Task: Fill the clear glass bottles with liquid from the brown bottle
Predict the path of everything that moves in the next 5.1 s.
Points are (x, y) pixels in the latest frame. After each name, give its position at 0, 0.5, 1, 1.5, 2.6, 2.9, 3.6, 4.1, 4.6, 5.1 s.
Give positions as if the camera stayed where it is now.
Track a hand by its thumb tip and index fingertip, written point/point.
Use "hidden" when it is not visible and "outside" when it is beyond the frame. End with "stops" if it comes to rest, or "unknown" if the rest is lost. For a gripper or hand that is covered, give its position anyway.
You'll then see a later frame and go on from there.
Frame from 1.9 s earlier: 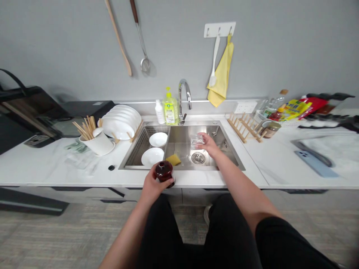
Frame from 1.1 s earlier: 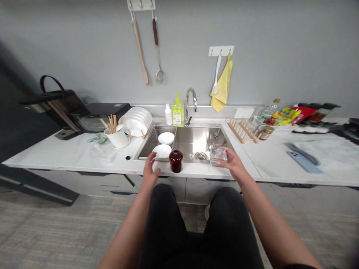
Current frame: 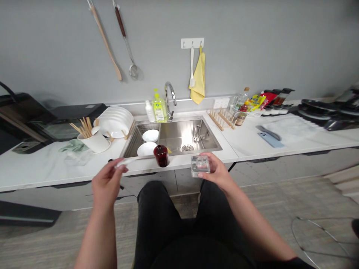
clear square glass bottle: (200, 166) (194, 180) (192, 185) (195, 187) (193, 190) (196, 197) (173, 184) (82, 167) (96, 155) (97, 157)
clear square glass bottle: (82, 157) (82, 157) (82, 157) (82, 157) (82, 157) (82, 157) (82, 157) (82, 157) (82, 157) (71, 160)
white pump cap with tube: (123, 163) (177, 169) (184, 179) (186, 177) (186, 184) (188, 189) (170, 174) (77, 168) (97, 154) (103, 156)
left hand: (124, 164)/(121, 160) (180, 172)/(180, 169) (188, 187)/(203, 186) (190, 182)/(196, 172) (190, 189)/(198, 179) (194, 194)/(195, 192) (173, 193)/(166, 173) (93, 167)/(74, 167) (106, 158)/(88, 158) (80, 159)/(62, 162)
right hand: (197, 175)/(200, 157) (190, 190)/(192, 167) (184, 195)/(187, 173) (186, 198)/(188, 174) (186, 201)/(187, 176) (192, 210)/(187, 181) (174, 195)/(171, 168) (186, 173)/(185, 165) (188, 169)/(188, 164) (189, 169)/(189, 165)

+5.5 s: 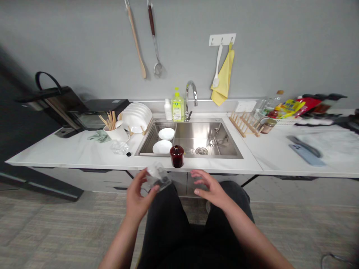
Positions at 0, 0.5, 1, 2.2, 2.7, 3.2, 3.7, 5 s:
clear square glass bottle: (158, 179) (208, 207) (210, 206) (206, 207) (207, 205) (211, 201) (209, 196) (209, 178)
white pump cap with tube: (152, 173) (200, 188) (200, 187) (195, 189) (193, 185) (185, 175) (183, 187) (129, 160)
left hand: (157, 184)/(147, 170) (200, 199)/(195, 171) (208, 202)/(202, 173) (205, 206)/(202, 176) (198, 195)/(194, 175) (191, 184)/(185, 169) (187, 192)/(184, 186) (137, 158)/(126, 156)
right hand: (194, 192)/(192, 173) (207, 216)/(201, 186) (200, 211)/(199, 183) (196, 216)/(196, 184) (197, 213)/(197, 184) (197, 207)/(200, 182) (198, 201)/(200, 178) (205, 186)/(208, 170)

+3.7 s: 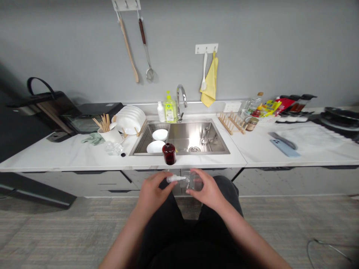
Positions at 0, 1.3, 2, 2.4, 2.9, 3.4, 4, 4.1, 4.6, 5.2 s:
brown bottle: (169, 154) (169, 154) (169, 149) (176, 125) (178, 123) (178, 126) stops
clear square glass bottle: (194, 182) (198, 172) (203, 165) (197, 131) (190, 129) (190, 130) stops
white pump cap with tube: (174, 179) (123, 160) (126, 154) stops
left hand: (176, 182)/(174, 177) (131, 157)/(120, 155) (177, 155)/(168, 147) (181, 132)/(176, 125) (181, 131)/(177, 122) (178, 133)/(178, 124) (177, 132)/(178, 123) stops
right hand: (187, 191)/(189, 170) (194, 178)/(197, 163) (200, 171)/(203, 159) (194, 136)/(196, 128) (188, 133)/(190, 127) (188, 134)/(190, 128) stops

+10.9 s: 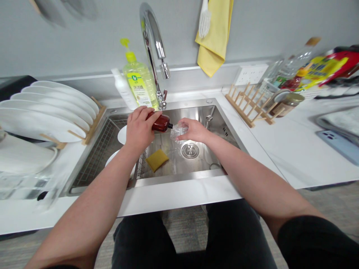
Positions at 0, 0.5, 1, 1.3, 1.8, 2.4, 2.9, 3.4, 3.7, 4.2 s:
brown bottle: (159, 122) (159, 121) (160, 122) (160, 122) (160, 122) (162, 119) (165, 117) (171, 114) (156, 121) (79, 196)
clear square glass bottle: (179, 131) (179, 131) (179, 131) (178, 131) (178, 132) (178, 131) (177, 131) (177, 131) (177, 129) (181, 140)
left hand: (152, 128)/(163, 112) (152, 127)/(162, 112) (152, 125)/(162, 112) (153, 126)/(164, 112) (153, 124)/(163, 114) (151, 122)/(162, 111) (151, 120)/(165, 110) (154, 116)/(169, 105) (151, 131)/(148, 110) (114, 184)/(100, 174)
right hand: (175, 140)/(178, 127) (175, 140)/(177, 127) (175, 140)/(178, 127) (175, 140)/(177, 127) (174, 140)/(177, 128) (174, 140)/(176, 126) (173, 139)/(175, 126) (174, 137)/(175, 124) (175, 138)/(176, 123) (178, 153)/(181, 132)

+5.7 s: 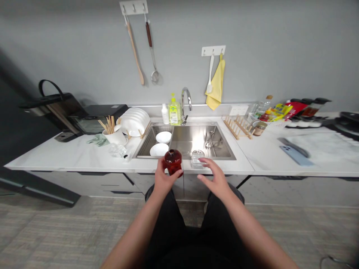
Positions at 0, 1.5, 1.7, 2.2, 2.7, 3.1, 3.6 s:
brown bottle: (173, 162) (265, 159) (272, 155) (272, 150) stops
white pump cap with tube: (128, 156) (123, 159) (126, 156) (184, 148) (198, 153) (200, 156) (200, 157)
left hand: (180, 169)/(168, 157) (127, 158)/(121, 158) (133, 154)/(129, 153) (188, 149)/(186, 149) (200, 155)/(197, 155) (201, 159)/(207, 152) (201, 161)/(202, 157)
right hand: (198, 175)/(200, 160) (256, 162)/(269, 159) (262, 154)/(275, 155) (217, 166)/(223, 150) (194, 168)/(197, 154) stops

